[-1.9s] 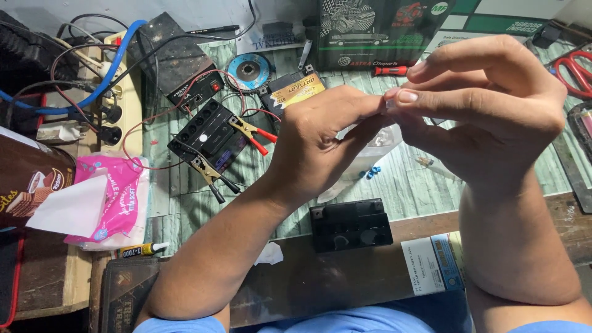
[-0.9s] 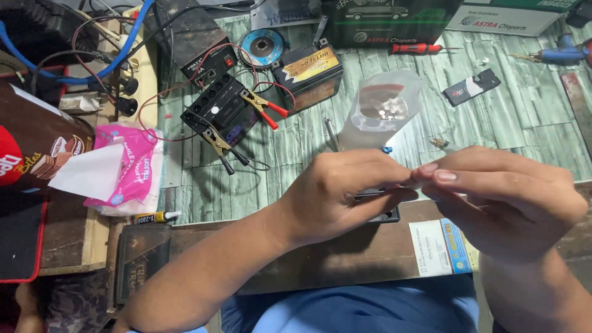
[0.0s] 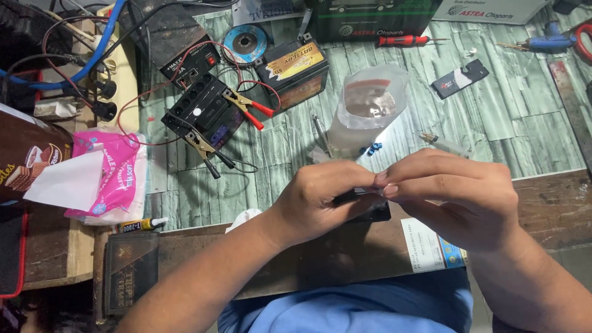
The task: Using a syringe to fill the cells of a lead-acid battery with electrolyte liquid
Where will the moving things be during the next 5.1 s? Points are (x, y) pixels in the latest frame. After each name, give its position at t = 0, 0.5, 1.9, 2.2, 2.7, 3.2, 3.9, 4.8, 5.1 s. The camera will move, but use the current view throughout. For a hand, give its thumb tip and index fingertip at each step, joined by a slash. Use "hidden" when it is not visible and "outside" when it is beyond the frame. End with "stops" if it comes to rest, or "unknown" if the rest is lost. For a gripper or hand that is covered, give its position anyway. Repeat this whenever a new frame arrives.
thin clear syringe with white plunger and blue needle hub: (372, 191) (380, 189) (381, 192) (382, 191) (382, 193) (382, 192) (382, 191) (495, 36) (478, 36)
left hand: (379, 201)/(382, 184) (377, 199)/(384, 184) (374, 202)/(377, 189) (376, 203)/(381, 189) (376, 203)/(382, 192) (376, 202)/(382, 191) (375, 203)/(377, 186) (376, 216)/(329, 124) (376, 207)/(357, 150)
right hand: (392, 196)/(389, 192) (388, 190)/(385, 180) (398, 185)/(402, 175) (403, 183)/(408, 172) (412, 180)/(416, 167) (416, 178)/(422, 164) (376, 203)/(414, 155) (490, 29)/outside (468, 30)/outside

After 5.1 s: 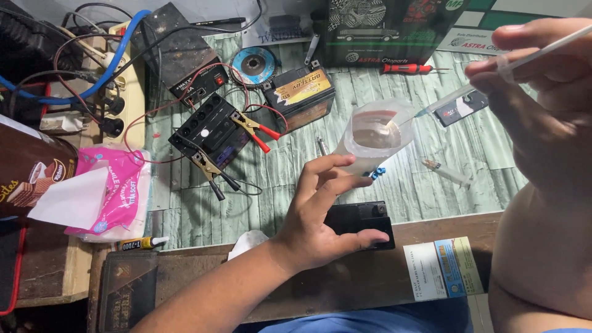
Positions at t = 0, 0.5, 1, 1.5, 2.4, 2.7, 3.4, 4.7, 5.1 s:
thin clear syringe with white plunger and blue needle hub: (486, 79) (472, 78) (461, 82) (450, 84) (410, 218) (414, 218) (402, 224) stops
left hand: (382, 239)/(365, 181) (381, 238)/(367, 183) (381, 238)/(366, 183) (381, 237)/(365, 182) (317, 208)/(356, 179) (323, 214)/(362, 186) (379, 221)/(386, 211) (390, 225)/(397, 215) (392, 226)/(398, 215)
right hand: (476, 72)/(511, 41) (463, 68)/(483, 71) (467, 70)/(526, 33) (460, 65)/(493, 49) (390, 224)/(431, 216) (407, 210)/(452, 212) (401, 222)/(436, 217) (413, 221)/(416, 210) (421, 219)/(424, 206)

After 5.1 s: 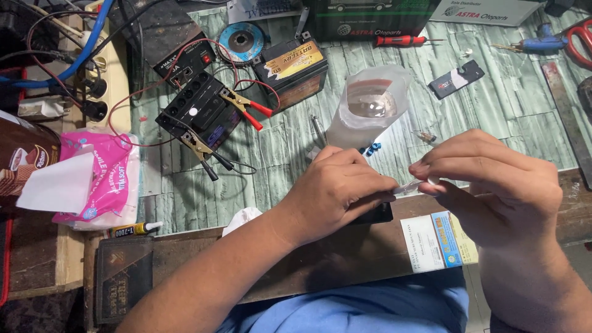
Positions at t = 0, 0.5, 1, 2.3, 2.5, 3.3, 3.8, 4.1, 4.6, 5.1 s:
thin clear syringe with white plunger and blue needle hub: (398, 191) (397, 192) (398, 192) (418, 188) (455, 177) (493, 56) (476, 49) (474, 50) (462, 57) (453, 61)
left hand: (389, 197)/(395, 186) (389, 196)/(396, 189) (389, 196)/(395, 191) (392, 205)/(391, 186) (362, 177)/(372, 166) (339, 172)/(352, 155) stops
right hand: (419, 184)/(422, 172) (431, 182)/(437, 172) (439, 180)/(446, 165) (487, 172)/(421, 184) (562, 148)/(466, 205) (575, 6)/(560, 32) outside outside/(536, 15) outside/(542, 12) (511, 10)/(526, 28)

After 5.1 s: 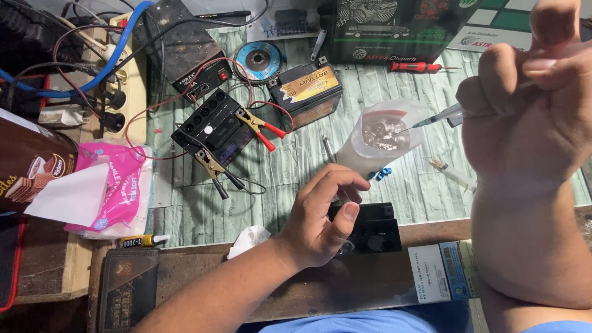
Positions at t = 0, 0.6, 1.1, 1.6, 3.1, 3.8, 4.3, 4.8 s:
thin clear syringe with white plunger and blue needle hub: (472, 104) (489, 115) (437, 224) (399, 228) (344, 221) (350, 226) stops
left hand: (353, 204)/(365, 191) (323, 197)/(352, 174) (336, 193)/(358, 186) (330, 192)/(354, 190) (345, 235)/(347, 222) stops
right hand: (534, 61)/(548, 80) (545, 96)/(570, 129) (463, 225)/(498, 215) (417, 231)/(429, 225) (352, 228)/(347, 222) (358, 230)/(357, 220) (364, 233)/(368, 219) (374, 225)/(374, 210)

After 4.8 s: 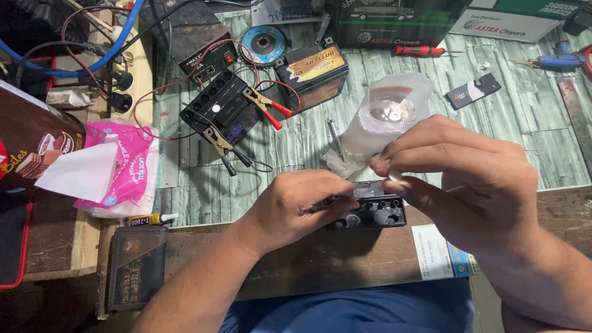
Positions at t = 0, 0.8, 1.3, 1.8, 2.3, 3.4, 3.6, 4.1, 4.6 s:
thin clear syringe with white plunger and blue needle hub: (362, 191) (363, 190) (363, 190) (516, 64) (493, 50) (479, 59) (479, 61) (474, 62) (468, 68)
left hand: (353, 208)/(353, 192) (354, 205)/(353, 194) (352, 204)/(355, 181) (302, 151)/(329, 146) (307, 152)/(333, 148) (311, 154)/(335, 150) stops
right hand: (384, 185)/(383, 171) (382, 194)/(389, 152) (375, 206)/(408, 145) (536, 54)/(519, 36) (493, 41)/(492, 41) (492, 46)/(499, 53) (488, 43)/(504, 34) (492, 43)/outside (500, 45)/(521, 10)

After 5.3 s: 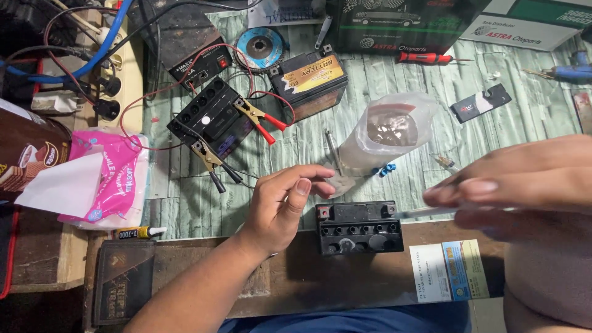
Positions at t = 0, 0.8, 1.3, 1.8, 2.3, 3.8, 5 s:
thin clear syringe with white plunger and blue needle hub: (442, 210) (357, 221) (355, 223) (361, 227) (363, 231) (373, 230) (370, 222)
left hand: (305, 184)/(331, 175) (336, 206)/(343, 199) (354, 227)/(357, 227) (358, 230)/(362, 219) (359, 234)/(359, 223) stops
right hand: (462, 218)/(455, 188) (364, 239)/(356, 223) (379, 239)/(362, 226) (384, 240)/(363, 229) (387, 247)/(370, 238) (411, 229)/(422, 240) (416, 222)/(433, 209)

